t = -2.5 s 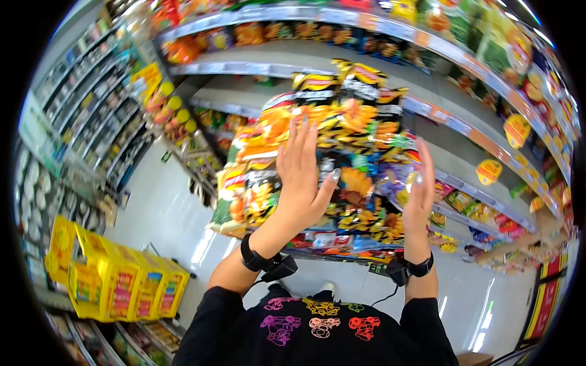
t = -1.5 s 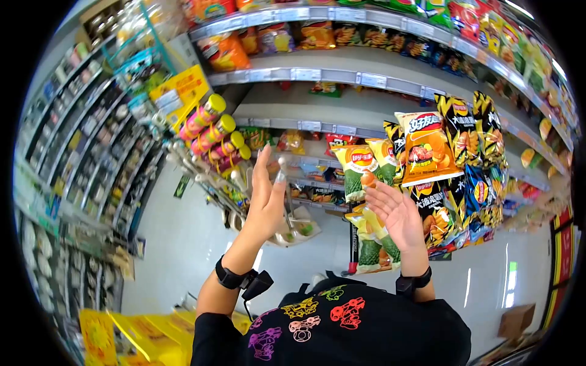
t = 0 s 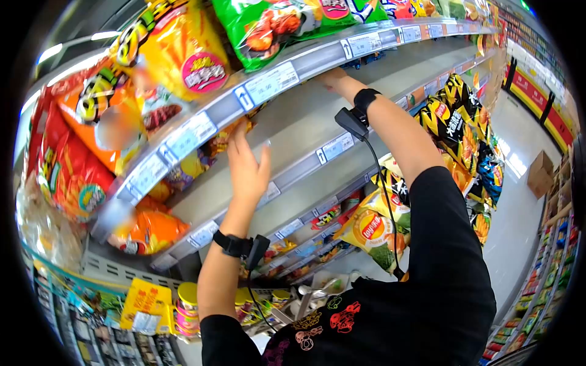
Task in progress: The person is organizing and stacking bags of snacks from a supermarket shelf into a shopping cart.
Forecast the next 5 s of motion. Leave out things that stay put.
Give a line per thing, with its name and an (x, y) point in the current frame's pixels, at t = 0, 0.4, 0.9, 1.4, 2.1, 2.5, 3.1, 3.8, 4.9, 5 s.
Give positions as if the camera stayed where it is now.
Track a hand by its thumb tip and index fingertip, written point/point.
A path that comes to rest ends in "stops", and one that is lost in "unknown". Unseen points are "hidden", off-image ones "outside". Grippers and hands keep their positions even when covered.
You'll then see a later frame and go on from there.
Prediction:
blue Lay's chip bag: hidden hidden hidden hidden (291, 120) (306, 294) (507, 277) (539, 202) (500, 107) (500, 94)
left hand: (264, 144)/(245, 122) (264, 149)/(249, 126) (264, 150)/(246, 128) (272, 152)/(252, 125) (239, 166)/(256, 159) (247, 281)/(303, 262) (509, 305)/(512, 268) (551, 215)/(542, 180) (516, 99)/(513, 82) (493, 85)/(484, 67)
right hand: (312, 73)/(318, 66) (335, 64)/(339, 57) (349, 59)/(355, 54) (355, 57)/(360, 54) (337, 110)/(311, 101) (387, 360)/(355, 346) (498, 315)/(508, 275) (538, 224)/(535, 210) (514, 109)/(503, 101) (513, 95)/(501, 88)

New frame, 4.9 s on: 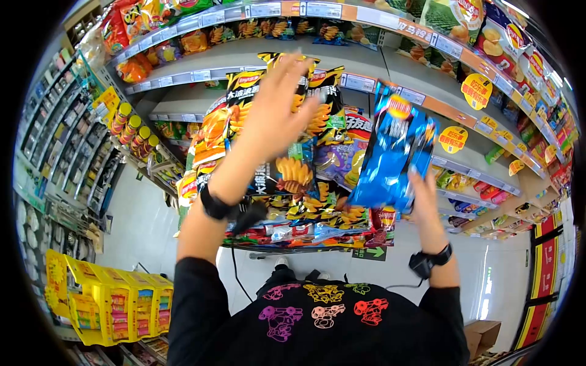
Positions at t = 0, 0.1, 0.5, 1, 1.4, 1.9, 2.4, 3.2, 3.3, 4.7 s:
blue Lay's chip bag: (394, 151) (396, 126) (358, 78) (281, 58) (262, 67) (261, 79) (260, 81) (258, 77) stops
left hand: (315, 96)/(309, 62) (301, 69)/(297, 42) (300, 79)/(294, 60) (248, 38)/(250, 34) (242, 47)/(237, 38) (245, 67)/(233, 49) (242, 69)/(229, 53) (161, 119)/(161, 92) (162, 123)/(163, 97) (90, 320)/(90, 308)
right hand: (409, 168)/(412, 150) (411, 138)/(410, 123) (374, 76)/(369, 74) (281, 39)/(292, 42) (264, 46)/(286, 39) (260, 62)/(281, 48) (260, 58)/(288, 44) (346, 131)/(348, 109) (364, 153)/(363, 134) (125, 270)/(122, 266)

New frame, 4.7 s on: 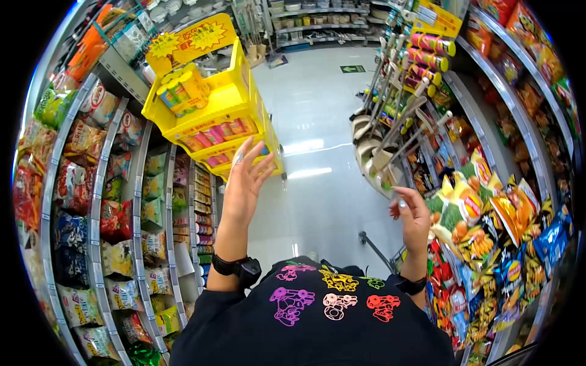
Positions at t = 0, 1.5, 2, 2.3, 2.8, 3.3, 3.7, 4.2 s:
left hand: (238, 155)/(252, 138) (470, 32)/(472, 30) (485, 31)/(473, 20) (481, 26)/(470, 18) (481, 28)/(471, 18) (505, 63)/(510, 54) (516, 87)/(519, 76) (517, 87)/(520, 76)
right hand: (399, 201)/(395, 189) (483, 69)/(484, 68) (483, 47)/(497, 49) (474, 34)/(496, 38) (476, 34)/(496, 38) (512, 64)/(520, 70) (551, 131)/(554, 137) (549, 124)/(552, 130)

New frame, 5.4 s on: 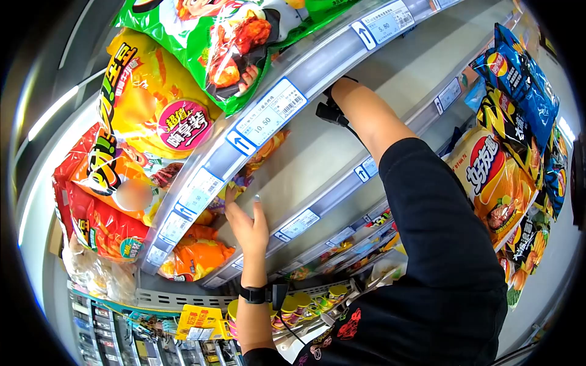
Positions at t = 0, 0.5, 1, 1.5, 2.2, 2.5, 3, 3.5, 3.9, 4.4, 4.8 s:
blue Lay's chip bag: (519, 84) (519, 84) (519, 84) (519, 84) (519, 84) (519, 84) (519, 84) (513, 69) (515, 106) (510, 96) (510, 96)
black and yellow Lay's chip bag: hidden hidden (326, 86) (374, 279) hidden hidden (531, 55) (492, 48) (499, 51) (485, 37) (502, 45)
left hand: (256, 202)/(231, 189) (256, 204)/(231, 193) (254, 209)/(227, 195) (314, 350)/(331, 309) unknown
right hand: (304, 70)/(310, 64) (308, 64)/(313, 58) (322, 53)/(325, 46) (394, 319)/(399, 313) unknown

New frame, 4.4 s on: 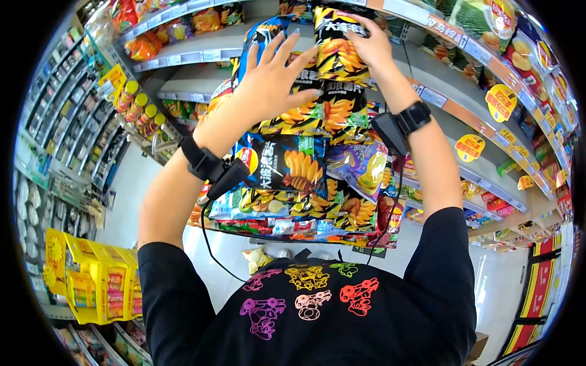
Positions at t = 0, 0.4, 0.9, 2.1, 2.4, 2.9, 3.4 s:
black and yellow Lay's chip bag: (341, 44) (336, 50) (343, 58) (343, 58) (343, 58) hidden hidden
black and yellow Lay's chip bag: (208, 171) (208, 171) (208, 171) (208, 171) (208, 171) (208, 171) (261, 267)
left hand: (314, 89)/(316, 48) (327, 95)/(330, 50) (279, 71)/(252, 24) (185, 285)/(167, 280) (220, 300)/(210, 296) (226, 288)/(224, 289) (252, 271)/(244, 270)
right hand: (344, 32)/(350, 18) (342, 44)/(354, 17) (347, 59)/(374, 27) (331, 278)/(329, 268) (280, 296)/(278, 293) (263, 271)/(274, 269) (255, 259)/(265, 263)

